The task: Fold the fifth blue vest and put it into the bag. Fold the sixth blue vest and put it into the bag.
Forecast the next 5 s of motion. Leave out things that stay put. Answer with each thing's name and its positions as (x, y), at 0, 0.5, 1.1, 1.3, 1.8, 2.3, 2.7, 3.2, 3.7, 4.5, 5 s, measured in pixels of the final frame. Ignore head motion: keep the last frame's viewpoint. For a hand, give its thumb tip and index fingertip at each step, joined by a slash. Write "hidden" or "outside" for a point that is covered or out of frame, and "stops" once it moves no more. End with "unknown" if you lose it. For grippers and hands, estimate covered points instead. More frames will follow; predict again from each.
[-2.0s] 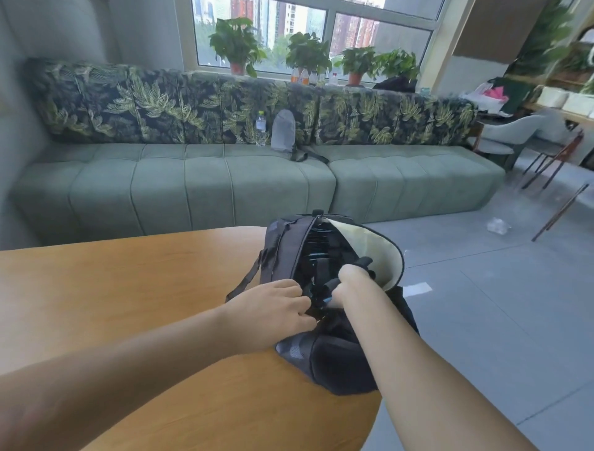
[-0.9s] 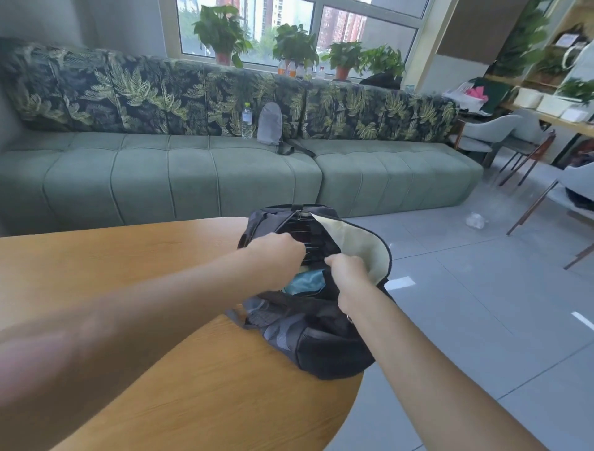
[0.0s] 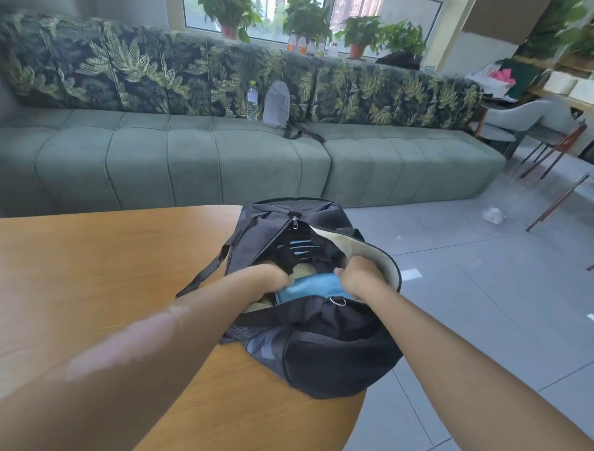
light blue vest with black trim: (312, 286) (313, 288) (315, 289) (316, 288) (316, 290) (288, 297) stops
light blue vest with black trim: hidden hidden hidden hidden hidden hidden outside outside outside outside (26, 322)
left hand: (290, 285)/(272, 282) (287, 288)/(272, 281) (300, 304)/(297, 298) (298, 293)/(295, 291) (285, 296)/(290, 287) (199, 324)/(211, 299) outside outside unknown
right hand: (338, 267)/(351, 273) (324, 280)/(336, 282) (325, 297)/(323, 298) (328, 290)/(317, 285) (321, 302)/(317, 291) (310, 263)/(297, 247) (82, 322)/(67, 302) outside outside outside (20, 294)/(87, 224)

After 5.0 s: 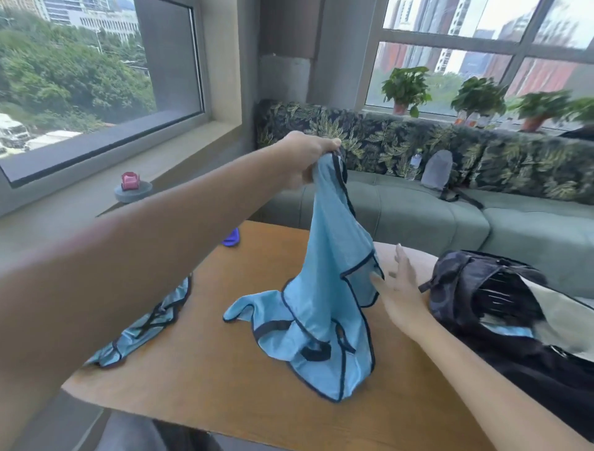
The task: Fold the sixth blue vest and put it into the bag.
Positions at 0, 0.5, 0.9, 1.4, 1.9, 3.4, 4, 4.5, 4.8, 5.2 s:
light blue vest with black trim: (325, 288) (335, 288) (331, 320) (329, 329) (326, 335) (309, 354) (307, 436) outside outside outside
left hand: (342, 143)/(333, 156) (349, 171)/(348, 163) (311, 351)/(296, 326) (259, 266)/(267, 255) (265, 333)/(253, 344) (184, 344)/(195, 318) outside outside outside outside
right hand: (369, 271)/(396, 243) (377, 281)/(368, 276) (396, 341)/(393, 339) (402, 347)/(401, 336) (360, 399)/(364, 379) (413, 390)/(396, 351) outside unknown

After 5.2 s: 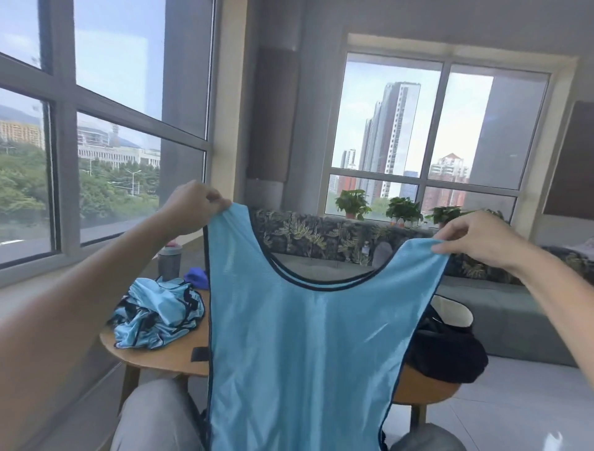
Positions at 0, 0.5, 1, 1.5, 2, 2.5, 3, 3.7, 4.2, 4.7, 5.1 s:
light blue vest with black trim: (311, 353) (305, 360) (294, 352) (294, 348) (291, 385) (292, 391) (296, 360) (299, 338) (296, 347) (298, 347) (299, 340)
left hand: (229, 201)/(224, 207) (226, 232)/(220, 245) (229, 241)/(223, 255) (241, 267)/(235, 277) (239, 310)/(236, 310) (255, 326)/(252, 320) (273, 301)/(268, 297) (274, 283)/(274, 278) (258, 331)/(252, 317) (247, 359)/(231, 361) (240, 347)/(226, 348)
right hand: (432, 252)/(435, 248) (419, 278)/(414, 278) (386, 277)/(393, 281) (356, 293)/(361, 295) (345, 334)/(348, 330) (326, 336)/(331, 326) (320, 308)/(322, 301) (329, 289)/(327, 286) (331, 340)/(334, 329) (347, 370)/(353, 371) (346, 356)/(354, 359)

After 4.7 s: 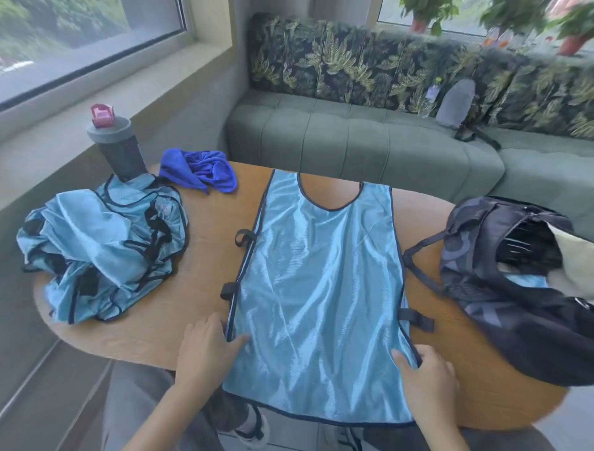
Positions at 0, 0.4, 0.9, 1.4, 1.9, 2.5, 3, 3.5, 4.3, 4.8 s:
light blue vest with black trim: (323, 302) (325, 301) (323, 307) (325, 311) (325, 312) (320, 380) (321, 402) (316, 322) (311, 285) (309, 287)
left hand: (247, 332)/(223, 338) (234, 321)/(212, 324) (241, 364)/(227, 358) (216, 365)/(192, 368) (207, 388)/(217, 372) (179, 421)/(172, 432) (169, 362)/(167, 381) (207, 244)/(194, 254) (245, 215)/(235, 220) (256, 222)/(254, 211)
right hand: (395, 353)/(405, 357) (400, 350)/(413, 351) (402, 392)/(398, 387) (432, 416)/(456, 415) (448, 447)/(437, 415) outside (519, 443)/(501, 423) (467, 287)/(466, 281) (397, 234)/(400, 241) (379, 241)/(383, 232)

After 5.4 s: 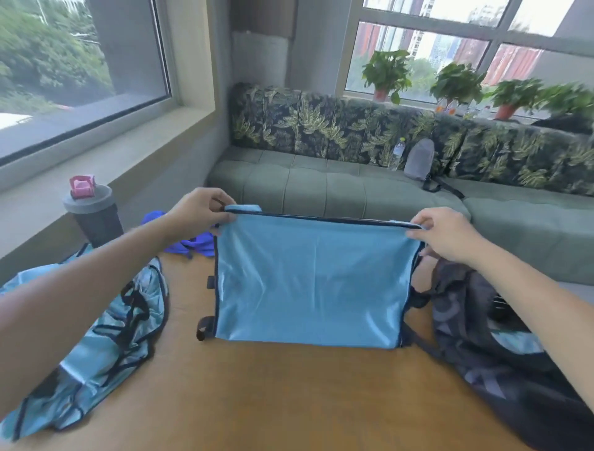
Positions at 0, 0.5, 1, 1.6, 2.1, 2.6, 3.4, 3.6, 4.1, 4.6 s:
light blue vest with black trim: (314, 279) (306, 286) (295, 357) (285, 352) (305, 365) (301, 382) (307, 438) (312, 443) (315, 365) (310, 362)
left hand: (232, 217)/(232, 212) (207, 297)/(211, 295) (184, 363)/(206, 354) (205, 400)/(216, 393) (267, 422)/(280, 411) outside/(220, 443) outside (220, 450)/(228, 438) (256, 301)/(256, 304) (290, 352)/(264, 323)
right hand: (409, 233)/(412, 233) (405, 321)/(400, 308) outside/(375, 425) (383, 359)/(377, 341) (350, 355)/(343, 341) outside/(340, 443) outside outside (375, 320)/(377, 323) (338, 337)/(335, 325)

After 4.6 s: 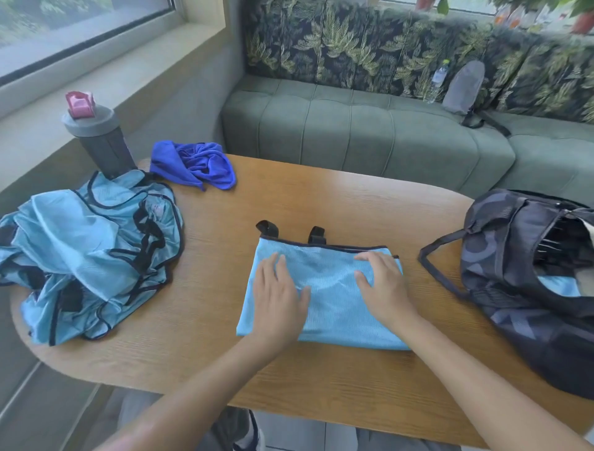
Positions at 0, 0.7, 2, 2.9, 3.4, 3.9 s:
light blue vest with black trim: (328, 294) (304, 317) (299, 320) (316, 351) (312, 314) (314, 305)
left hand: (307, 284)/(280, 255) (300, 292)/(301, 261) (279, 378)/(288, 335) (246, 402)/(300, 371) (278, 280)/(279, 303) (278, 265)/(268, 291)
right hand: (358, 272)/(356, 260) (316, 258)/(325, 251) (346, 397)/(331, 333) (378, 416)/(345, 374) (348, 339)/(354, 331) (363, 314)/(372, 323)

